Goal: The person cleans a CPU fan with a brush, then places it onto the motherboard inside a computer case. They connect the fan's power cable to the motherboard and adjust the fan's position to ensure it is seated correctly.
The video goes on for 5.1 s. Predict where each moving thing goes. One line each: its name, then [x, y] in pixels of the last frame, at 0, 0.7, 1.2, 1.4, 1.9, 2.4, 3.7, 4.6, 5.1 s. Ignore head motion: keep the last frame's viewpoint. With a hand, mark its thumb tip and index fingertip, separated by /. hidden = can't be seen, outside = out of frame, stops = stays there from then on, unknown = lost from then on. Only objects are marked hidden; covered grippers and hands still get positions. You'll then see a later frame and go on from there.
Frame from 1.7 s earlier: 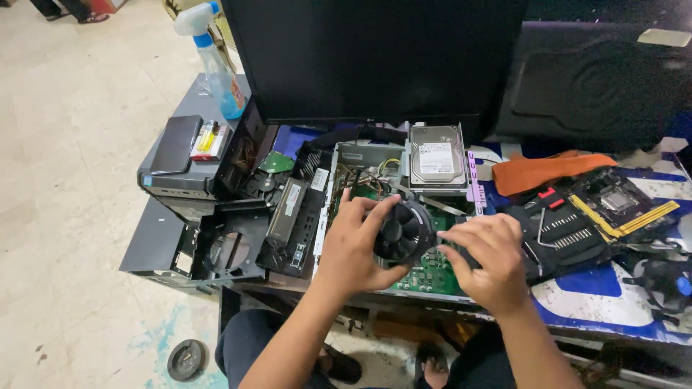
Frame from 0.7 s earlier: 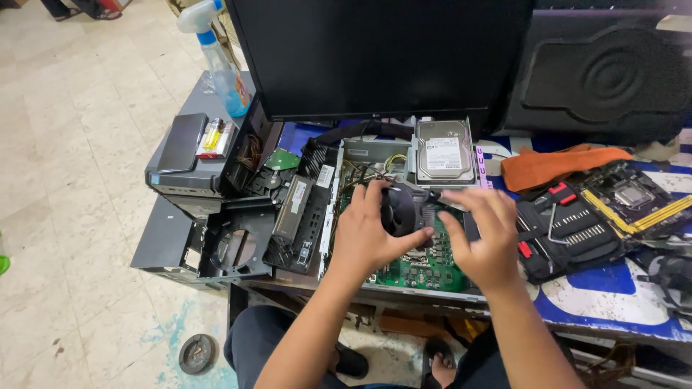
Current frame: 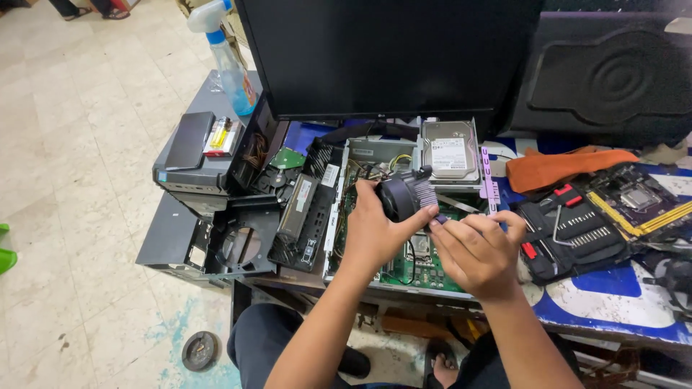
black CPU fan with round heatsink: [408, 199] [400, 198] [389, 203] [387, 205] [396, 229] [429, 232] [445, 215] [435, 241] [432, 239]
left hand: [437, 213]/[379, 190] [368, 198]/[404, 194] [347, 206]/[392, 194] [347, 207]/[390, 196] [402, 249]/[394, 193] [435, 263]/[436, 188] [396, 261]/[391, 264] [385, 274]/[375, 275] [382, 266]/[372, 269]
right hand: [435, 223]/[434, 230] [425, 223]/[442, 209] [412, 232]/[425, 225] [409, 238]/[421, 229] [487, 265]/[484, 256] [445, 284]/[464, 215] [454, 246]/[418, 193] [465, 254]/[410, 235] [463, 250]/[404, 229]

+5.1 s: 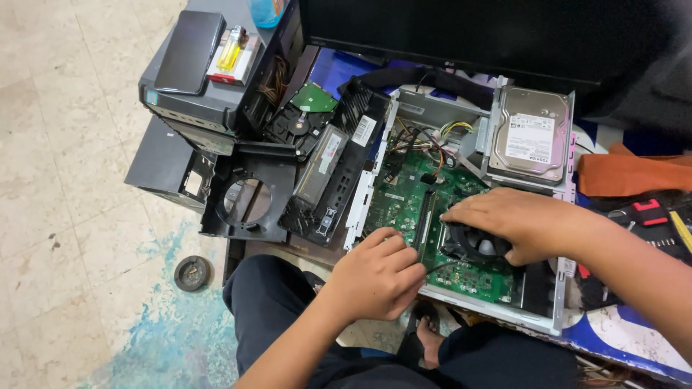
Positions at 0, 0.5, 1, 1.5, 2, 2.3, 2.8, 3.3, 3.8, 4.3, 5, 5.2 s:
left hand: [426, 277]/[410, 275] [417, 276]/[407, 276] [417, 276]/[406, 275] [418, 278]/[409, 268] [443, 265]/[436, 238] [439, 264]/[437, 249] [435, 261]/[433, 248] [439, 264]/[432, 250] [437, 260]/[430, 247] [431, 262]/[430, 254] [434, 257]/[430, 244] [432, 256]/[428, 244]
right hand: [512, 257]/[445, 218] [499, 252]/[433, 220] [498, 250]/[433, 221] [473, 277]/[454, 196] [471, 269]/[471, 202] [473, 273]/[472, 206] [475, 274]/[472, 207] [473, 274]/[474, 208] [470, 272]/[472, 207] [475, 269]/[476, 207] [475, 270]/[472, 210] [474, 270]/[471, 210]

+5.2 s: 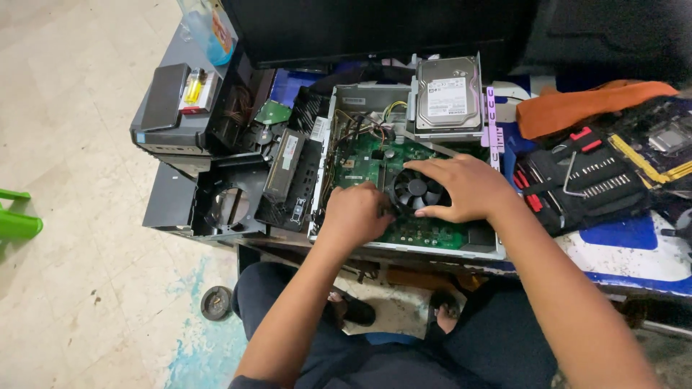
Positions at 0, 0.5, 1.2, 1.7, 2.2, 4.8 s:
left hand: [388, 216]/[386, 208] [386, 217]/[384, 210] [386, 216]/[385, 209] [390, 216]/[385, 209] [389, 216]/[386, 210] [219, 280]/[231, 296]
right hand: [417, 215]/[407, 167] [415, 215]/[407, 166] [415, 212]/[407, 166] [417, 214]/[408, 166] [419, 213]/[407, 166] [362, 230]/[347, 228]

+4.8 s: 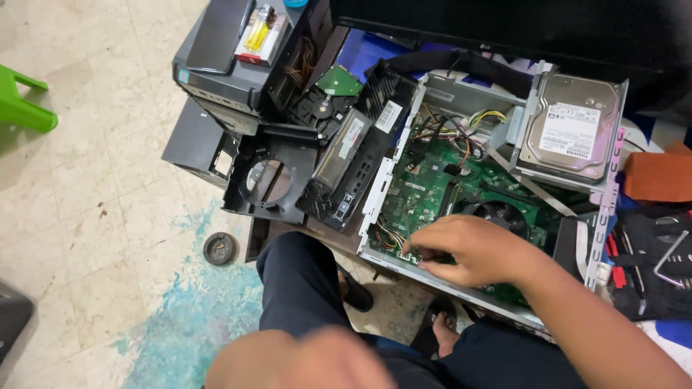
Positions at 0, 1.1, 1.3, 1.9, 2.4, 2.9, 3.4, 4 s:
left hand: outside [408, 283]/[398, 240] [412, 278]/[393, 248] [409, 281]/[388, 251] [409, 283]/[387, 255] [408, 285]/[385, 258] [406, 285]/[383, 261] [410, 285]/[391, 254]
right hand: [423, 265]/[405, 257] [415, 261]/[405, 250] [398, 315]/[375, 285] [422, 222]/[407, 214] [407, 233]/[400, 225] [409, 253]/[410, 247] [421, 236]/[418, 233] [418, 235]/[417, 231]

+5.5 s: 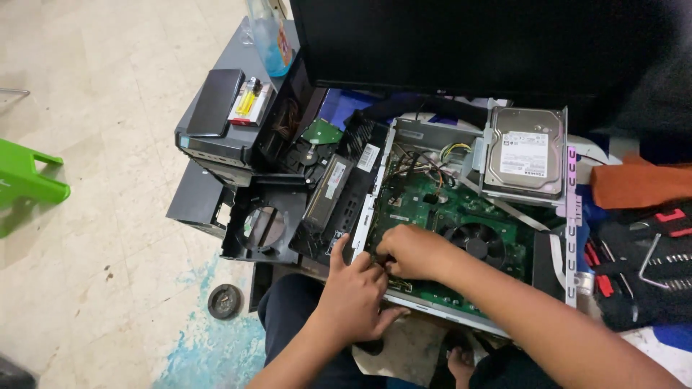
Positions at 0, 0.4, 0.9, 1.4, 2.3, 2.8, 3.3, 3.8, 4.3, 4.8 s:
right hand: [392, 267]/[395, 268] [400, 268]/[398, 271] [398, 267]/[399, 264] [404, 266]/[393, 264] [397, 271]/[391, 267] [405, 264]/[395, 266] [393, 257]/[400, 262] [389, 261]/[393, 261] [390, 259]/[397, 262] [389, 254]/[383, 258]

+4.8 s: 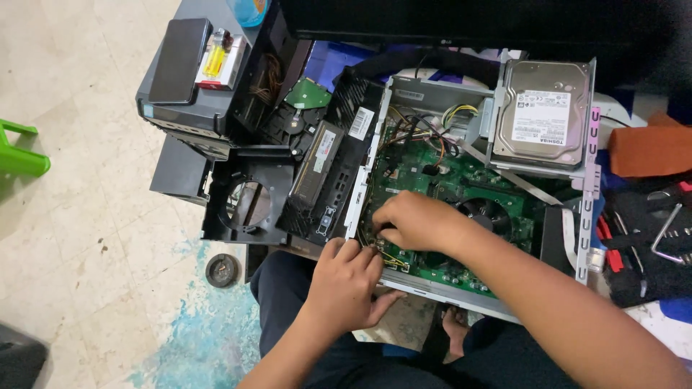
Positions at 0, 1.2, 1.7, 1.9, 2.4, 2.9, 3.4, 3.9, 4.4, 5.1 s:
left hand: [403, 296]/[372, 271] [395, 291]/[378, 262] [402, 291]/[357, 271] [404, 302]/[372, 248] [394, 301]/[371, 245] [377, 301]/[359, 255] [375, 297]/[369, 241] [375, 301]/[349, 261] [370, 297]/[347, 258] [369, 297]/[345, 257]
right hand: [384, 233]/[377, 237] [399, 223]/[389, 230] [406, 262]/[385, 274] [418, 251]/[388, 257] [424, 241]/[383, 251] [399, 254]/[399, 254] [407, 263]/[396, 268] [377, 261]/[379, 264] [382, 254]/[390, 264] [384, 262]/[392, 262]

